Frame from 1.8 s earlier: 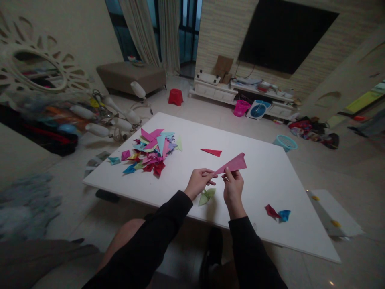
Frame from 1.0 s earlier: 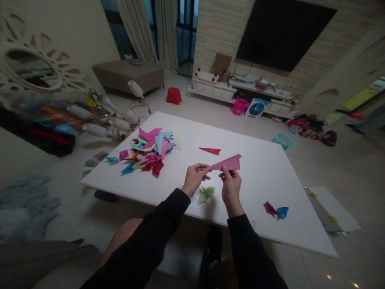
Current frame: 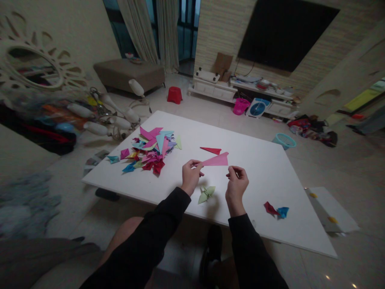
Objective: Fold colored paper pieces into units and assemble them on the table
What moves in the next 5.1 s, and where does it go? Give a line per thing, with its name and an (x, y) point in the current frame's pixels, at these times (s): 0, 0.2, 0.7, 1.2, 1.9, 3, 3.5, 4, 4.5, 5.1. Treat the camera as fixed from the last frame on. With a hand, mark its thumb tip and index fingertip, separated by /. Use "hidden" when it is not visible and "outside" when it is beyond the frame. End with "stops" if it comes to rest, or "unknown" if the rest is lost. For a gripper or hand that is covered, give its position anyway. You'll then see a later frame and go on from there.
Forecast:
pink folded paper plane: (218, 161) (217, 164) (215, 171) (213, 148) stops
light blue folded paper plane: (161, 141) (161, 141) (161, 141) (161, 141) (161, 141) (199, 146) (205, 157) (217, 153) (225, 155) (223, 156)
left hand: (203, 163)/(202, 164) (204, 165)/(203, 164) (206, 167)/(204, 165) (199, 169)/(198, 163) (191, 160)/(191, 155) (185, 154)/(185, 152) (208, 161)/(203, 169) (214, 166)/(211, 169) stops
right hand: (231, 167)/(232, 168) (218, 171)/(218, 167) (215, 174)/(211, 173) (210, 149)/(208, 151) (175, 151)/(177, 154) (193, 159)/(193, 161) (209, 167)/(207, 171) (215, 170)/(216, 168) (214, 169)/(215, 166) (215, 164)/(215, 165)

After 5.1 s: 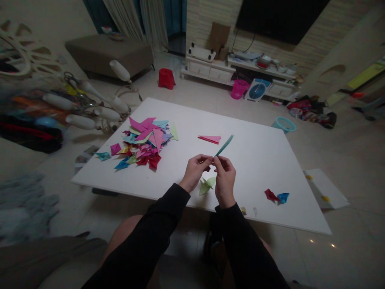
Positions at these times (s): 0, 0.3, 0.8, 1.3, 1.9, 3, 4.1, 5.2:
light blue folded paper plane: (224, 146) (224, 146) (225, 147) (229, 149) (229, 153) (219, 156) (211, 137) (208, 136)
light green folded paper plane: (174, 132) (174, 132) (174, 132) (174, 132) (174, 132) (174, 132) (174, 132) (191, 138)
left hand: (214, 158)/(212, 159) (213, 155)/(212, 159) (215, 158)/(213, 161) (215, 161)/(210, 158) (211, 161)/(204, 156) (216, 171)/(222, 169) (210, 142)/(212, 139) unknown
right hand: (216, 157)/(216, 157) (217, 155)/(216, 156) (219, 158)/(218, 159) (221, 158)/(218, 161) (227, 157)/(225, 159) (226, 163)/(222, 167) unknown

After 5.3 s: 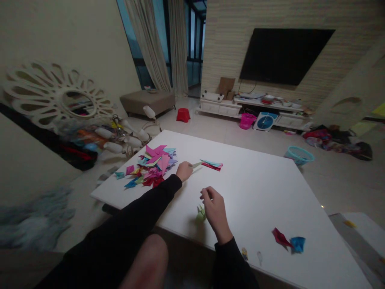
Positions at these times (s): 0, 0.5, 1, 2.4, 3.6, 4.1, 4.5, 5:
light green folded paper plane: (195, 165) (215, 185) (198, 180) (204, 154) (205, 163) (207, 163) stops
left hand: (193, 170)/(193, 168) (209, 188)/(206, 185) (200, 177)/(201, 178) (187, 176)/(188, 168) (187, 177)/(189, 169) (188, 177)/(190, 173) (189, 200)/(192, 200) (192, 197)/(192, 200)
right hand: (204, 189)/(201, 196) (226, 182)/(225, 183) (203, 174)/(205, 176) (207, 157)/(209, 158) (206, 164)/(206, 164) (196, 162)/(195, 159) (164, 162)/(168, 164) (166, 158)/(166, 158)

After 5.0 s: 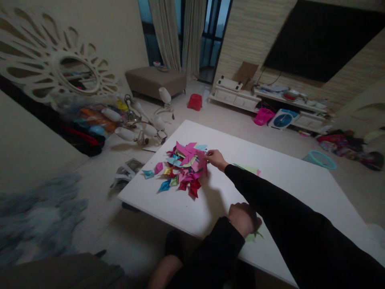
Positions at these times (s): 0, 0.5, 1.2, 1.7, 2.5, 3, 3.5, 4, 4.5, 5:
pink folded paper plane: (203, 161) (247, 156) (282, 192) (294, 191) (286, 185) (303, 193) (307, 190) (298, 186) (299, 187) (304, 189)
left hand: (258, 218)/(251, 217) (256, 217)/(250, 212) (275, 207)/(272, 199) (298, 206)/(281, 199) (284, 197)/(274, 193) (290, 205)/(278, 200) (295, 208)/(282, 203) (289, 200)/(277, 194) (289, 202)/(279, 199) (289, 205)/(277, 200)
right hand: (205, 159)/(205, 159) (252, 159)/(252, 160) (288, 196)/(288, 199) (296, 200)/(292, 198) (293, 193)/(286, 195) (285, 196)/(283, 197) (294, 199)/(291, 202) (288, 196)/(285, 199) (291, 197)/(287, 201) (290, 197)/(288, 197)

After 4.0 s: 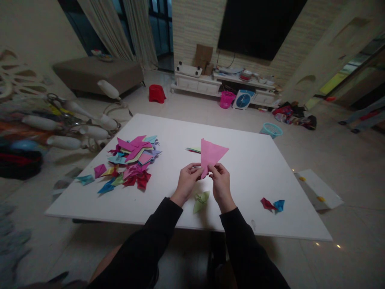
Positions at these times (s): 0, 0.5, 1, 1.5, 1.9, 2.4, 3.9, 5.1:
pink folded paper plane: (211, 154) (210, 154) (215, 155) (214, 157) (216, 164) (200, 170) (206, 150) (206, 150)
lavender folded paper plane: (155, 154) (155, 154) (155, 154) (155, 154) (155, 154) (155, 154) (153, 154) (202, 165)
left hand: (206, 168)/(203, 166) (207, 170)/(203, 169) (208, 173)/(205, 171) (201, 172)/(201, 170) (198, 178)/(199, 173) (182, 172)/(185, 167) (171, 163)/(175, 159) (202, 176)/(199, 170)
right hand: (209, 165)/(210, 168) (210, 165)/(210, 170) (211, 165)/(214, 166) (224, 164)/(227, 164) (207, 176)/(204, 173) (198, 172)/(196, 170) (152, 152)/(154, 153) (205, 165)/(207, 164)

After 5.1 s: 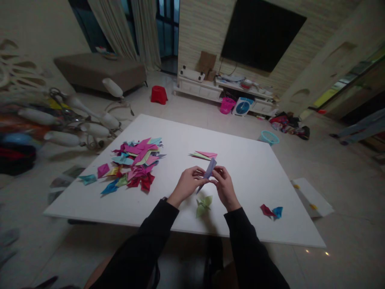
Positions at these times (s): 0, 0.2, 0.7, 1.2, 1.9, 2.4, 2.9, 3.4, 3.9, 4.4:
left hand: (210, 181)/(206, 175) (211, 178)/(206, 173) (211, 178)/(204, 169) (212, 179)/(208, 168) (212, 176)/(205, 168) (211, 176)/(205, 172) (213, 177)/(209, 172) (211, 176)/(208, 171) (209, 174)/(204, 167) (207, 174)/(201, 169)

